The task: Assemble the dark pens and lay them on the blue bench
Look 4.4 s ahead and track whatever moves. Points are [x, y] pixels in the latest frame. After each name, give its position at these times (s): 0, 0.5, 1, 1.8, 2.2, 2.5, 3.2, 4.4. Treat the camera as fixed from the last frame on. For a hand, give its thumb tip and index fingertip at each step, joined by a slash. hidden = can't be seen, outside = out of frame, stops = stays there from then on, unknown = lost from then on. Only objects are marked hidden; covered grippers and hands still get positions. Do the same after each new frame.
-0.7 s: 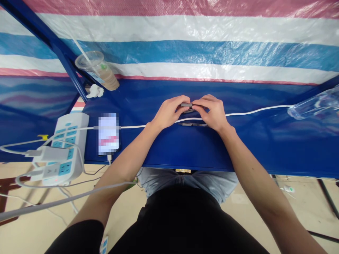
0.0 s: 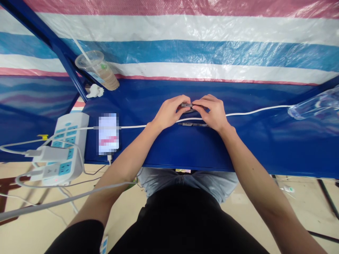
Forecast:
dark retractable pen with clear barrel: [193, 105] [193, 105] [193, 105] [193, 106] [195, 104] [200, 100] [193, 106] [197, 104]
left hand: [192, 108]/[190, 106] [192, 106]/[187, 106] [192, 108]/[188, 103] [193, 108]/[189, 105] [187, 101]/[184, 105] [184, 98]/[183, 100] [192, 107]/[189, 109] [185, 98]/[183, 107]
right hand: [193, 106]/[190, 106] [193, 106]/[190, 106] [193, 105]/[190, 106] [192, 106]/[190, 107] [196, 104]/[191, 104] [203, 100]/[198, 101] [191, 107]/[190, 109] [197, 105]/[198, 105]

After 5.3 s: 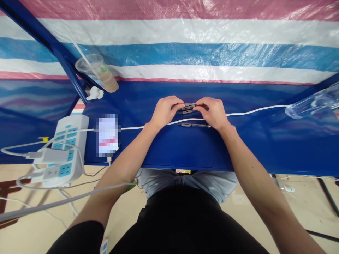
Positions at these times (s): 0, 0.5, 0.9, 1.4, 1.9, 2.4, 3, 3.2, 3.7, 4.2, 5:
dark retractable pen with clear barrel: [196, 105] [195, 106] [195, 106] [195, 106] [194, 106] [197, 94] [201, 97] stops
left hand: [185, 103]/[184, 107] [185, 102]/[182, 111] [185, 106]/[183, 109] [184, 106]/[183, 111] [185, 106]/[183, 109] [179, 96]/[177, 99] [183, 102]/[182, 104] stops
right hand: [194, 106]/[195, 108] [192, 107]/[195, 107] [192, 108]/[193, 109] [192, 108]/[193, 109] [191, 107]/[193, 108] [222, 79]/[204, 91] [222, 76]/[209, 93] [223, 75]/[210, 93] [227, 74]/[209, 94] [223, 76]/[209, 93] [224, 75]/[209, 93]

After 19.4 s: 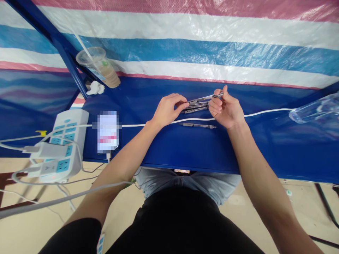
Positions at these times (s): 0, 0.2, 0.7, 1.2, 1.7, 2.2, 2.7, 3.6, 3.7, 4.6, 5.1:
dark retractable pen with clear barrel: [206, 98] [206, 98] [206, 98] [206, 98] [206, 98] [206, 98] [205, 98] [205, 99] [205, 98] [209, 103] [198, 122]
left hand: [189, 104]/[187, 106] [189, 104]/[187, 106] [189, 104]/[187, 106] [189, 104]/[187, 106] [189, 104]/[187, 106] [189, 104]/[187, 106] [189, 104]/[187, 106] [189, 104]/[187, 106] [189, 103]/[186, 106] [192, 111]/[188, 113] [188, 124]/[184, 121]
right hand: [223, 80]/[219, 93] [223, 80]/[220, 93] [223, 80]/[220, 93] [225, 78]/[220, 92] [224, 79]/[219, 93] [223, 80]/[219, 94] [224, 79]/[219, 94] [223, 80]/[219, 94] [221, 80]/[218, 94] [232, 77]/[216, 91] [205, 98]/[205, 105]

